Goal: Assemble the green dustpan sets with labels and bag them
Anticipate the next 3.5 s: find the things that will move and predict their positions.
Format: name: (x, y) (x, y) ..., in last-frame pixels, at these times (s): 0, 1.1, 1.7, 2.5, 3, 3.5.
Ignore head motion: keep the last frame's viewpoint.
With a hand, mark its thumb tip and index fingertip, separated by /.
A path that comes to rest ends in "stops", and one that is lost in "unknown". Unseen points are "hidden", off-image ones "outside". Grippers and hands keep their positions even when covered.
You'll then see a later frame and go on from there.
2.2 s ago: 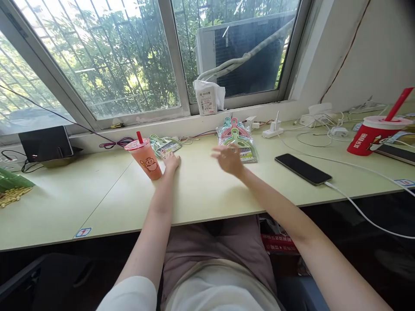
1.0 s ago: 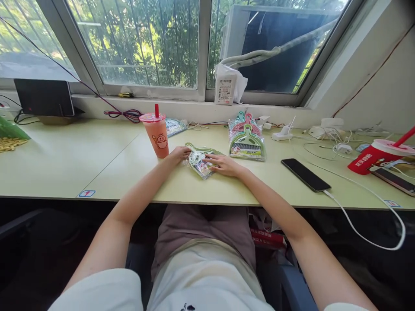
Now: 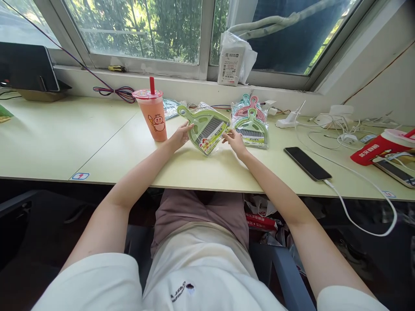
green dustpan and brush set: (208, 128) (225, 125) (228, 120) (219, 125) (193, 115) (198, 126)
colorful paper label: (213, 138) (234, 134) (236, 131) (230, 135) (218, 159) (218, 159)
clear plastic bag: (206, 123) (197, 107) (186, 113) (185, 126) (185, 126) hidden
left hand: (196, 124)/(195, 119) (186, 119)/(186, 125) (183, 122)/(174, 119) (207, 128)/(207, 130) (181, 114)/(184, 115) (198, 119)/(195, 120)
right hand: (220, 131)/(223, 136) (231, 125)/(237, 126) (235, 122)/(242, 125) (226, 128)/(231, 128) (215, 137)/(213, 119) (194, 122)/(197, 121)

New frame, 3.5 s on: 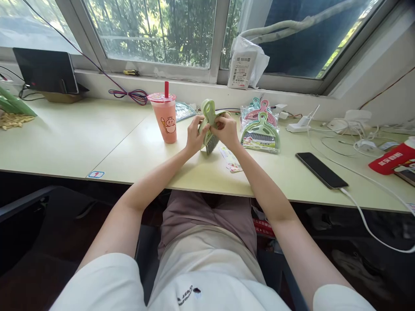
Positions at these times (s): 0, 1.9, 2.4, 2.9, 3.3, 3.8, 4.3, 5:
green dustpan and brush set: (210, 130) (208, 144) (209, 144) (212, 144) (205, 124) (207, 130) (210, 133) (209, 124)
colorful paper label: (231, 160) (231, 160) (231, 160) (231, 160) (231, 160) (231, 178) (211, 139) (212, 132)
left hand: (211, 122)/(207, 123) (207, 129)/(205, 133) (211, 130)/(205, 132) (212, 136)/(208, 135) (199, 124)/(194, 121) (203, 133)/(199, 127) (210, 129)/(204, 130) (206, 132)/(201, 123)

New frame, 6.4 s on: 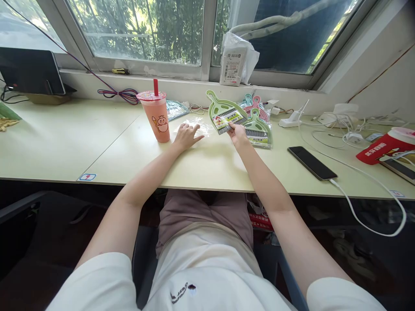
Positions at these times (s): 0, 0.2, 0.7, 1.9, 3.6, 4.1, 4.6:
green dustpan and brush set: (225, 113) (224, 115) (224, 117) (223, 121) (209, 111) (216, 109) (216, 109)
colorful paper label: (228, 118) (227, 120) (226, 121) (230, 122) (214, 119) (219, 117) (218, 118)
clear plastic bag: (197, 129) (196, 127) (197, 133) (195, 132) (191, 90) (201, 94) (202, 94)
left hand: (203, 135)/(199, 128) (208, 145)/(212, 130) (211, 143)/(212, 133) (187, 131)/(190, 133) (180, 110)/(180, 108) (205, 121)/(204, 122) (208, 130)/(205, 122)
right hand: (228, 122)/(232, 118) (228, 123)/(230, 119) (227, 124)/(230, 120) (231, 125)/(232, 120) (212, 120)/(218, 119) (216, 118)/(222, 118) (217, 119)/(221, 119)

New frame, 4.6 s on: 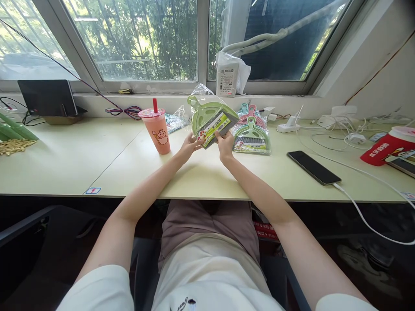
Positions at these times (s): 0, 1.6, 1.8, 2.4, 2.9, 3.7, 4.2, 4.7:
green dustpan and brush set: (213, 120) (213, 124) (211, 123) (215, 114) (217, 118) (225, 115) (236, 110) hidden
colorful paper label: (214, 129) (215, 134) (213, 133) (217, 123) (217, 125) (230, 120) (236, 119) hidden
clear plastic bag: (198, 108) (207, 107) (205, 105) (208, 98) (208, 101) (217, 106) (227, 102) (230, 102)
left hand: (206, 141)/(203, 133) (209, 140)/(207, 143) (205, 138)/(204, 139) (213, 146)/(210, 150) (214, 122)/(216, 111) (222, 125)/(233, 115) (218, 120)/(219, 104) (221, 127)/(220, 115)
right hand: (214, 129)/(218, 129) (226, 122)/(229, 125) (221, 123)/(224, 122) (221, 123)/(223, 125) (218, 126)/(220, 129) (225, 126)/(227, 129) (237, 119)/(236, 126) unknown

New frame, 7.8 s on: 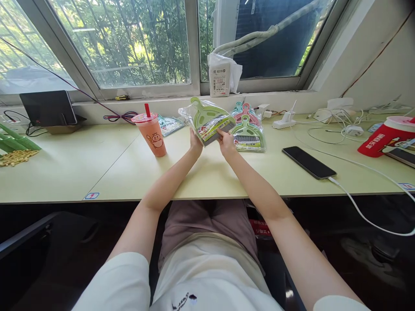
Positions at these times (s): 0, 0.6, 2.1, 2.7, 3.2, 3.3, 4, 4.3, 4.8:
green dustpan and brush set: (211, 120) (223, 123) (217, 122) (212, 122) (223, 122) (222, 120) (228, 114) (218, 120) (198, 120)
colorful paper label: (215, 128) (225, 128) (220, 133) (218, 130) (225, 131) (224, 129) (230, 123) (220, 129) (200, 130)
clear plastic bag: (206, 117) (219, 121) (214, 121) (208, 121) (221, 122) (221, 120) (227, 113) (217, 120) (198, 118)
right hand: (216, 129)/(220, 128) (227, 130)/(231, 131) (230, 127)/(230, 128) (218, 130)/(221, 128) (227, 132)/(229, 128) (227, 131)/(230, 128) (234, 128)/(236, 124) (223, 130)/(226, 127) (207, 143)/(206, 143)

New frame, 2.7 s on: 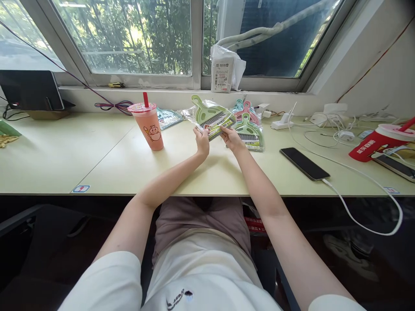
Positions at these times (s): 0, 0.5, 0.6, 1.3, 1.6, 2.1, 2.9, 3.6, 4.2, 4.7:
green dustpan and brush set: (213, 117) (223, 119) (223, 117) (230, 110) (220, 115) (199, 114) (192, 128) (195, 131) stops
colorful paper label: (219, 126) (225, 127) (225, 125) (231, 120) (221, 125) (200, 125) (193, 136) (195, 140) stops
clear plastic bag: (209, 116) (221, 119) (222, 116) (229, 109) (218, 115) (199, 112) (192, 128) (195, 131) stops
left hand: (207, 129)/(202, 124) (222, 135)/(223, 138) (224, 139)/(226, 143) (223, 147)/(224, 140) (211, 125)/(210, 124) (191, 124)/(187, 121) (186, 137)/(184, 132) (188, 138)/(187, 133) unknown
right hand: (218, 126)/(222, 125) (227, 129)/(230, 125) (227, 128)/(231, 125) (234, 125)/(237, 121) (223, 126)/(227, 123) (207, 138)/(206, 138) (206, 142)/(201, 140) (202, 145)/(199, 142) (201, 144)/(199, 138) (203, 143)/(203, 138)

